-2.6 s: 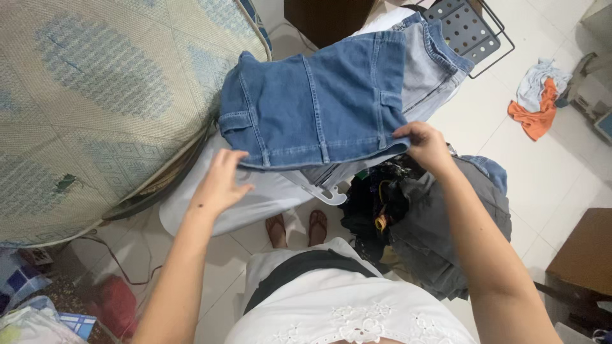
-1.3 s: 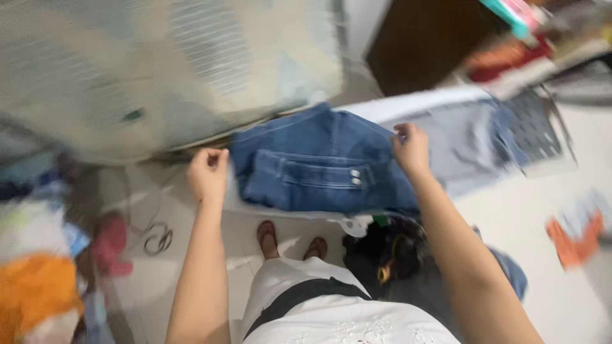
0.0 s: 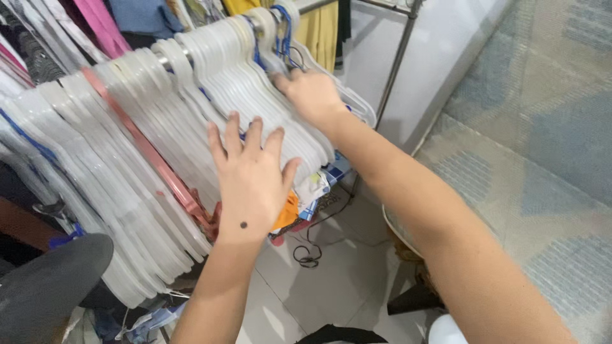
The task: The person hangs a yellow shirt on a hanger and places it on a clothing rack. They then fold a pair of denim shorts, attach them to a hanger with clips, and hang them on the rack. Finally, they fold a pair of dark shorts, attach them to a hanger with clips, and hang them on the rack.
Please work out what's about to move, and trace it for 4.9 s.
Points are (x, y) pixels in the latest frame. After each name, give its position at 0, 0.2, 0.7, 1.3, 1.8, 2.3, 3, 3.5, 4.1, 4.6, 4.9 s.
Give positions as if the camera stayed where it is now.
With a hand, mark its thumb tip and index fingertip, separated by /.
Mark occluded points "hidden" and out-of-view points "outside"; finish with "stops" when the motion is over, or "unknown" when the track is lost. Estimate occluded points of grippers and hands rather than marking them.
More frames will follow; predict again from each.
metal hanger with blue clips: hidden hidden hidden (526, 228) outside outside outside outside outside outside outside
bunch of white, blue and brown hangers: (320, 81) (327, 59) (344, 53) hidden hidden hidden hidden hidden hidden hidden hidden
left hand: (296, 162)/(277, 129) (294, 158)/(275, 127) (326, 151)/(321, 139) (483, 178)/(471, 158) (576, 314)/(557, 306) (509, 332)/(529, 301) (480, 310)/(476, 293) (503, 317)/(503, 313) (511, 320)/(512, 316) (507, 316)/(509, 312) (519, 318)/(528, 302)
right hand: (295, 89)/(278, 74) (317, 74)/(303, 62) (338, 60)/(346, 53) (567, 264)/(583, 268) outside outside (508, 310)/(520, 309) (531, 316)/(539, 315) (531, 316)/(540, 316) (521, 319)/(528, 319) (524, 326)/(538, 321)

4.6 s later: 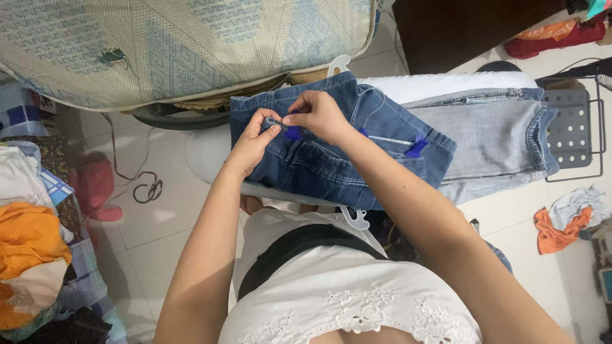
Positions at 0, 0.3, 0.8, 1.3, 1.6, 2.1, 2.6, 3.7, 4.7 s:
blue denim shorts: (335, 148) (343, 140) (335, 131) (330, 135) (340, 132) (343, 132) (343, 130) (341, 131) (335, 128)
metal hanger with blue clips: (360, 134) (354, 131) (344, 118) (331, 123) (335, 129) (344, 121) stops
left hand: (278, 129)/(278, 122) (286, 120)/(280, 101) (388, 144)/(386, 136) (394, 141)/(394, 125) (394, 151)/(393, 134) (400, 134)/(398, 116) (398, 137)/(398, 122) (382, 142)/(378, 137) (389, 147)/(386, 140)
right hand: (286, 122)/(292, 113) (294, 121)/(299, 104) (409, 144)/(419, 132) (401, 153)/(407, 143) (407, 147)/(409, 142) (405, 152)/(407, 145) (408, 143)/(413, 135) (396, 139)/(400, 123) (395, 130)/(399, 126)

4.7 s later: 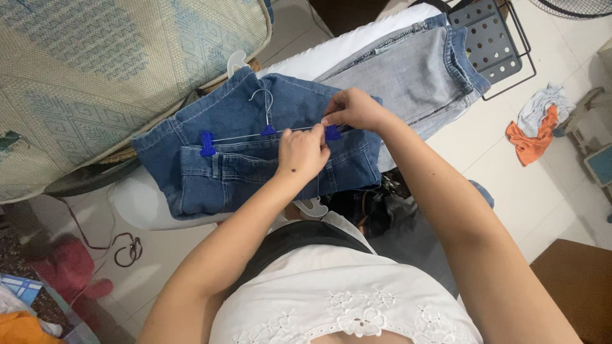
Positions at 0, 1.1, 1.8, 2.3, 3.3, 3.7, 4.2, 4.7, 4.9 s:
blue denim shorts: (263, 145) (272, 156) (270, 157) (268, 159) (164, 268) outside outside outside outside
metal hanger with blue clips: (270, 132) (278, 139) (277, 153) (272, 154) (123, 159) outside hidden outside hidden
left hand: (325, 144)/(319, 139) (206, 162)/(189, 152) (195, 183)/(187, 178) (195, 176)/(185, 170) outside unknown
right hand: (326, 124)/(329, 118) (284, 119)/(284, 113) (203, 162)/(211, 152) (199, 159)/(203, 153) (282, 129)/(284, 113) outside outside outside unknown

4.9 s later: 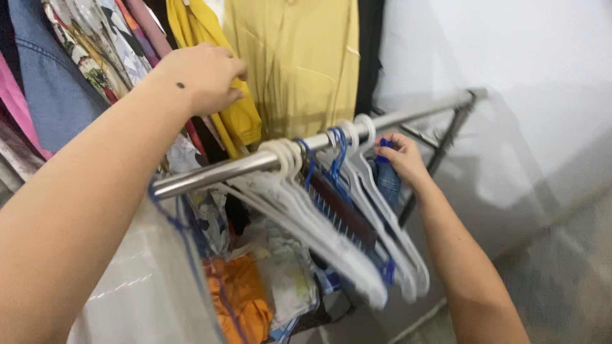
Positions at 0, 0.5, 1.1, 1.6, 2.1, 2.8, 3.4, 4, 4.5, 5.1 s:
blue denim shorts: (382, 191) (324, 65) (299, 53) (299, 90) (273, 68) (279, 80) (249, 55) (210, 9) (202, 32) (193, 41)
metal hanger with blue clips: (378, 148) (321, 18) outside (270, 32) (278, 11) (279, 21) outside outside outside outside
bright yellow garment on a hanger: (225, 96) (248, 49) (237, 44) (241, 12) outside stops
left hand: (239, 95)/(236, 75) (231, 8)/outside outside outside (265, 61)/(266, 42) (265, 46)/(262, 34) (223, 18)/(214, 3) (145, 51)/(141, 18) (143, 46)/(137, 15) (174, 59)/(172, 37)
right hand: (379, 151)/(378, 142) (335, 53)/(342, 46) (331, 43)/(331, 38) (319, 71)/(316, 65) (326, 61)/(332, 55) (373, 119)/(376, 116) (282, 15)/(276, 8) outside outside (192, 42)/(193, 29)

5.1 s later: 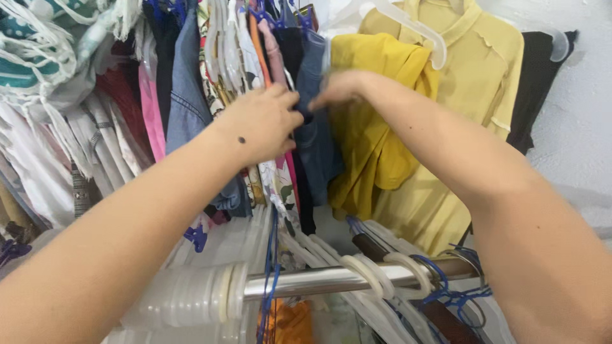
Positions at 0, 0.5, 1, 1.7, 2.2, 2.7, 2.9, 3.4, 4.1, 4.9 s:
left hand: (290, 148)/(293, 124) (334, 160)/(329, 150) unknown
right hand: (312, 113)/(316, 96) (363, 158)/(345, 126) outside unknown

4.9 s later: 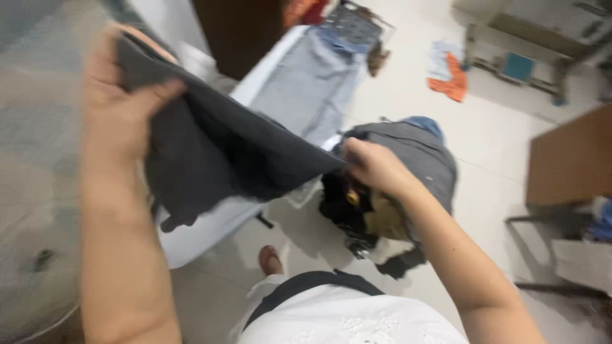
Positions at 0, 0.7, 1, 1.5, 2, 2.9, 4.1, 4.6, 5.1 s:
dark gray shorts: (225, 143) (126, 142) (92, 197) (95, 154) (174, 109) (243, 130) (210, 101) (233, 175) (252, 198)
left hand: (178, 89)/(148, 53) (58, 115)/(35, 75) (21, 126)/outside outside (52, 90)/(23, 84) (201, 205)/(197, 192) (71, 112)/(64, 104) (162, 202)/(148, 198) outside
right hand: (349, 171)/(349, 155) (236, 183)/(231, 148) (220, 251)/(202, 228) (231, 184)/(220, 150) (286, 52)/(292, 26) (339, 148)/(331, 143) (342, 31)/(340, 11) (300, 138)/(298, 122) (161, 170)/(131, 142)

